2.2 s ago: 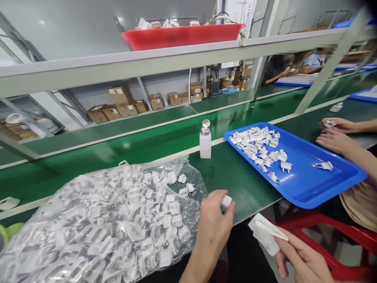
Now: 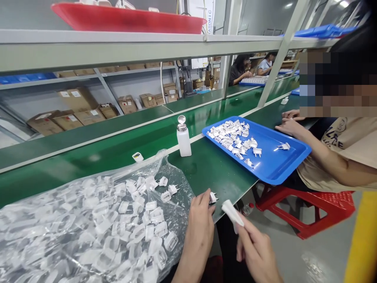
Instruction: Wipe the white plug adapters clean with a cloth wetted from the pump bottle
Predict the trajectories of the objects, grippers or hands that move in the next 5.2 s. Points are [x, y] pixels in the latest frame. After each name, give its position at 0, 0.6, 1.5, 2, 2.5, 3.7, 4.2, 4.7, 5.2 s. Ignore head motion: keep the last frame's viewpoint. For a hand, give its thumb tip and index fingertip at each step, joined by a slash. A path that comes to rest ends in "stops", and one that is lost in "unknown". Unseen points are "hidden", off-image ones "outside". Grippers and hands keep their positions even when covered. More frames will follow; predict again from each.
white folded cloth: [232, 214] [223, 216] [241, 214] [224, 223] [223, 228] [243, 211] [242, 204] [241, 198] [237, 201]
white plug adapter: [212, 197] [215, 223] [216, 225] [214, 233] [213, 235] [211, 211] [256, 163] [263, 156] [263, 156]
white plug adapter: [173, 189] [173, 189] [173, 189] [173, 189] [173, 189] [173, 189] [173, 189] [172, 190] [197, 191]
left hand: [209, 205]/[213, 190] [208, 229]/[209, 213] [217, 226]/[219, 225] [221, 237]/[211, 231] [220, 238]/[211, 232] [220, 209]/[213, 207] [264, 165]/[259, 145] [171, 192]/[175, 186] [193, 199]/[198, 189]
right hand: [236, 223]/[229, 210] [227, 222]/[213, 220] [240, 232]/[236, 210] [230, 223]/[216, 223] [237, 245]/[230, 219] [251, 210]/[255, 229] unknown

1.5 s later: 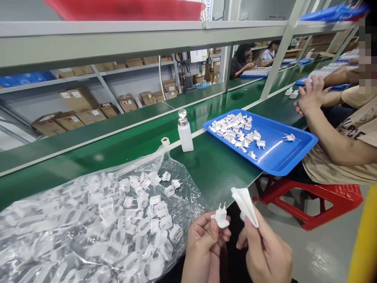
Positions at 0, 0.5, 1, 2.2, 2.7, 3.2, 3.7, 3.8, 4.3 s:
white folded cloth: [245, 205] [228, 215] [228, 219] [247, 203] [246, 196] [244, 190] [241, 193] [249, 190] [254, 180]
white plug adapter: [220, 218] [218, 225] [217, 227] [214, 204] [259, 155] [267, 148] stops
white plug adapter: [176, 184] [176, 184] [176, 184] [176, 184] [176, 184] [174, 185] [199, 184] [219, 187] [222, 190]
left hand: [221, 217]/[223, 216] [225, 228]/[215, 222] [225, 229]/[215, 223] [224, 200]/[216, 199] [268, 156]/[262, 136] [174, 186]/[177, 180] [196, 192]/[201, 183] [211, 195]/[217, 185] [223, 198]/[223, 181]
right hand: [245, 223]/[240, 201] [235, 214]/[220, 215] [243, 235]/[235, 209] [255, 201]/[260, 219] unknown

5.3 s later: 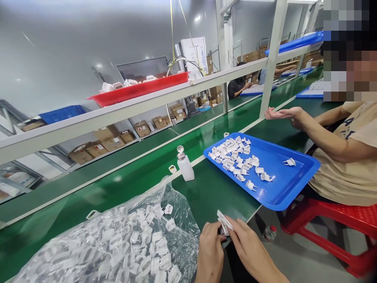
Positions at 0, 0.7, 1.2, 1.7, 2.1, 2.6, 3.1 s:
white folded cloth: [224, 221] [246, 234] [233, 219] [248, 225] [232, 230] [224, 244] [237, 238]
white plug adapter: [224, 230] [226, 229] [224, 231] [226, 231] [227, 247] [227, 246] [228, 244]
left hand: [215, 237]/[226, 229] [216, 235]/[224, 224] [217, 237]/[224, 224] [223, 229]/[224, 223] [223, 242]/[225, 239] [219, 240]/[219, 238] [219, 237]/[227, 243]
right hand: [230, 226]/[219, 215] [248, 250]/[244, 228] [239, 224]/[233, 211] [253, 231]/[246, 216] [235, 243]/[226, 227] [227, 268]/[225, 240] [243, 251]/[233, 232]

